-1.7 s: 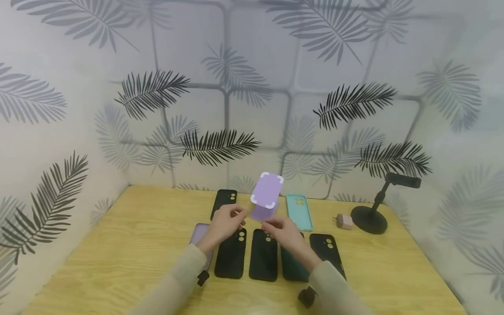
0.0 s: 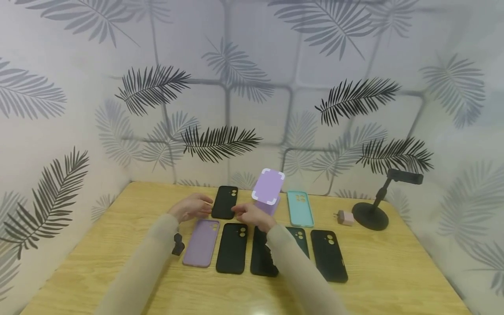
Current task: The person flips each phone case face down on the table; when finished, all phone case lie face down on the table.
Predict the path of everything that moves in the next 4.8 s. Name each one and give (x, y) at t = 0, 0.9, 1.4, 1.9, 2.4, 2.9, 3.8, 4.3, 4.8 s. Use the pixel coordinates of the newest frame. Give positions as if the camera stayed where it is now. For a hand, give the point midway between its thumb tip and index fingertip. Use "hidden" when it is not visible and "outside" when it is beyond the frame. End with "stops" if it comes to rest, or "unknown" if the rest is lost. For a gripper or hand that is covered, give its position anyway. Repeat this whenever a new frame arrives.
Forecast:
left hand: (216, 201) (220, 195) (225, 193) (229, 194) (230, 196) (224, 198) (216, 198) (214, 198) (208, 204)
right hand: (237, 210) (232, 206) (230, 202) (230, 200) (230, 200) (237, 198) (236, 205) (236, 206) (227, 214)

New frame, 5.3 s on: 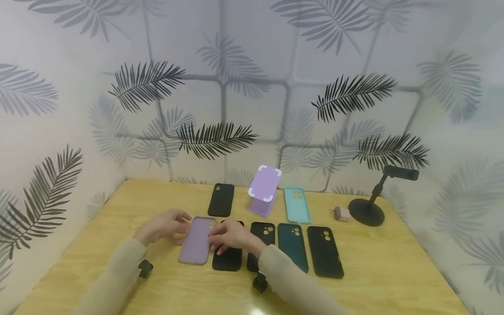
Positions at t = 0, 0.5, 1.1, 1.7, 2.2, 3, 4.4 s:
left hand: (197, 219) (197, 223) (198, 216) (204, 211) (208, 218) (200, 225) (202, 218)
right hand: (213, 232) (214, 233) (213, 234) (205, 229) (203, 229) (210, 228) (227, 228)

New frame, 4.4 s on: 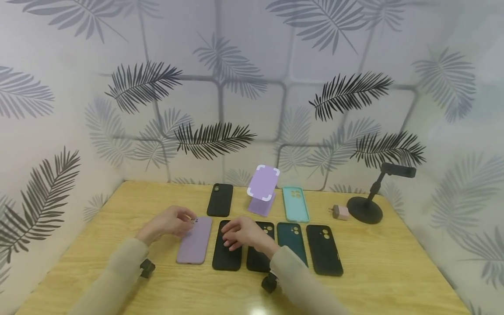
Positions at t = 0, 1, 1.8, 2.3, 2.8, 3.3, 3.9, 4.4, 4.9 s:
left hand: (201, 218) (222, 226) (224, 219) (219, 218) (221, 213) (226, 211) (232, 208) (233, 210) (231, 214)
right hand: (226, 228) (243, 227) (234, 231) (234, 233) (235, 232) (233, 231) (228, 222) (234, 217) (242, 219)

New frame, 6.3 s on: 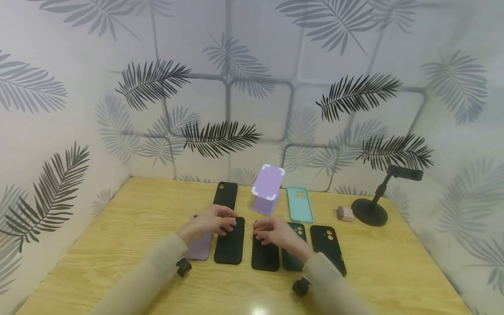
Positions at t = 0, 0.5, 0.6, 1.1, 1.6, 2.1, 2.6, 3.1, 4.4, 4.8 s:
left hand: (239, 214) (249, 222) (251, 223) (253, 222) (255, 215) (256, 212) (262, 210) (265, 214) (257, 219) (256, 220)
right hand: (256, 224) (276, 227) (277, 227) (277, 228) (269, 229) (262, 226) (261, 223) (264, 222) (275, 232) (276, 232)

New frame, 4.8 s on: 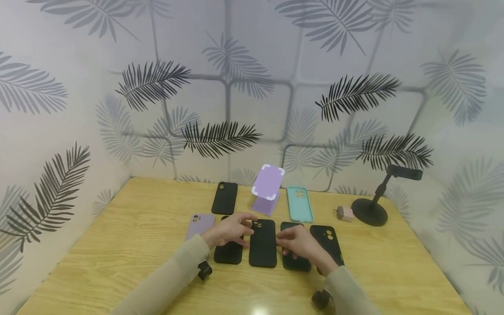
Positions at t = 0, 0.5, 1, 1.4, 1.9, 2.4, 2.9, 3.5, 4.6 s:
left hand: (256, 220) (264, 219) (278, 226) (283, 225) (283, 221) (283, 218) (289, 219) (292, 226) (289, 229)
right hand: (276, 232) (292, 229) (303, 231) (300, 232) (300, 232) (296, 231) (290, 228) (297, 225) (305, 237)

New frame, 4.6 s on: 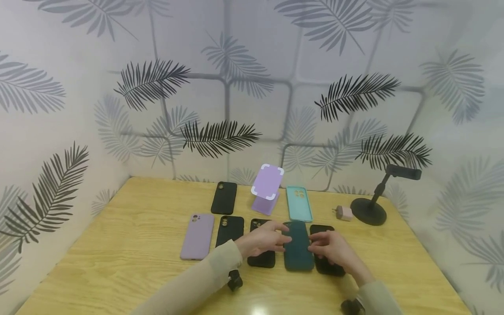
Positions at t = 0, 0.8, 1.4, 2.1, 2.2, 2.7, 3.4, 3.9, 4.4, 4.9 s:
left hand: (288, 229) (289, 223) (293, 209) (287, 207) (287, 206) (290, 204) (296, 205) (297, 208) (294, 208) (291, 208)
right hand: (305, 236) (303, 232) (309, 213) (310, 212) (310, 211) (308, 208) (302, 199) (306, 199) (311, 206) (312, 211)

